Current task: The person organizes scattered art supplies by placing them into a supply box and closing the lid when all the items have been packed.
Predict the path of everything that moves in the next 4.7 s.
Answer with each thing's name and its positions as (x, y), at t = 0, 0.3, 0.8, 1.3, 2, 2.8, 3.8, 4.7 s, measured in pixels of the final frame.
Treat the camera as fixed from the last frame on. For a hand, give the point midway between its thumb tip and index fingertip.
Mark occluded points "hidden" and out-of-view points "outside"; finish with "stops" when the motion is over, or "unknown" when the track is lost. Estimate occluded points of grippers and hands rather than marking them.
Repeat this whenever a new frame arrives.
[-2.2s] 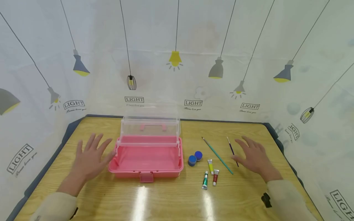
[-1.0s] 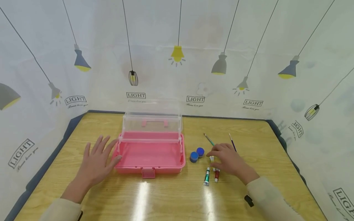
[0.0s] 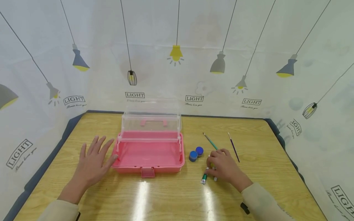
green paint tube: (205, 176) (206, 177) (207, 176) (204, 171) (203, 171) (204, 167) (199, 141) (155, 126)
right hand: (206, 167) (207, 168) (204, 169) (203, 168) (204, 169) (204, 165) (199, 141) (159, 126)

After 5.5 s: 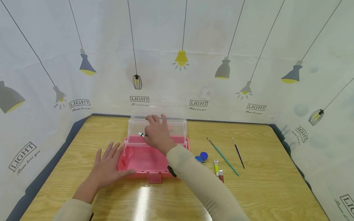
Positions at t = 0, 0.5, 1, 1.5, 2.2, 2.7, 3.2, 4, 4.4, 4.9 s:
right hand: (148, 136) (145, 137) (147, 136) (144, 137) (146, 134) (166, 131) (195, 133) (214, 159) (214, 163) (213, 163)

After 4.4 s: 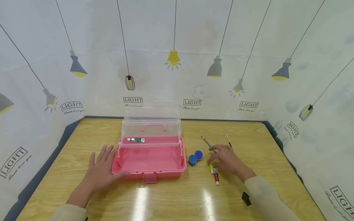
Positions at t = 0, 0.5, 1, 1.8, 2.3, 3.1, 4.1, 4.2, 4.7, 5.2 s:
yellow paint tube: (211, 167) (208, 165) (207, 164) (209, 155) (210, 150) (205, 140) (169, 132) (165, 132) (153, 134) (150, 135)
right hand: (208, 162) (208, 162) (208, 161) (210, 154) (211, 150) (206, 141) (174, 132) (170, 132) (159, 134) (155, 136)

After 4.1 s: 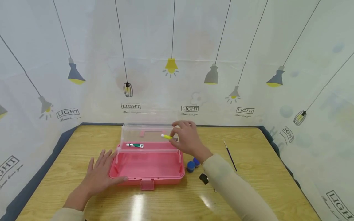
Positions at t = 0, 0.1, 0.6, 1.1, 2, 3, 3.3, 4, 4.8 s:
yellow paint tube: (168, 138) (163, 137) (152, 140) (148, 142) stops
right hand: (172, 138) (168, 138) (157, 140) (153, 141) (150, 142) (149, 141) (152, 138) (168, 133) (198, 136)

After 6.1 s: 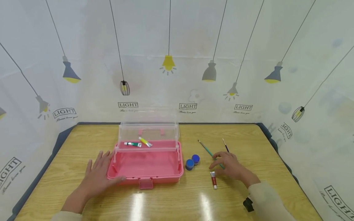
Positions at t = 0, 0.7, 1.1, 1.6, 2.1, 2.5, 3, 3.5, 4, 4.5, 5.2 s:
red paint tube: (213, 180) (212, 181) (213, 182) (213, 184) (207, 174) (206, 171) (209, 168) (210, 157) (201, 146) (189, 139) (172, 136)
right hand: (211, 168) (209, 173) (208, 172) (209, 174) (209, 168) (208, 168) (210, 166) (212, 157) (204, 147) (192, 139) (176, 137)

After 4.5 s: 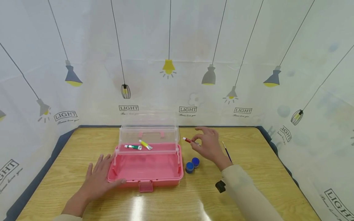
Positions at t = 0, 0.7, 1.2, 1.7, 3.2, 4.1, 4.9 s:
red paint tube: (189, 141) (172, 138) (161, 141) (156, 143) stops
right hand: (192, 142) (176, 139) (166, 141) (159, 143) (159, 138) (172, 138) (197, 137)

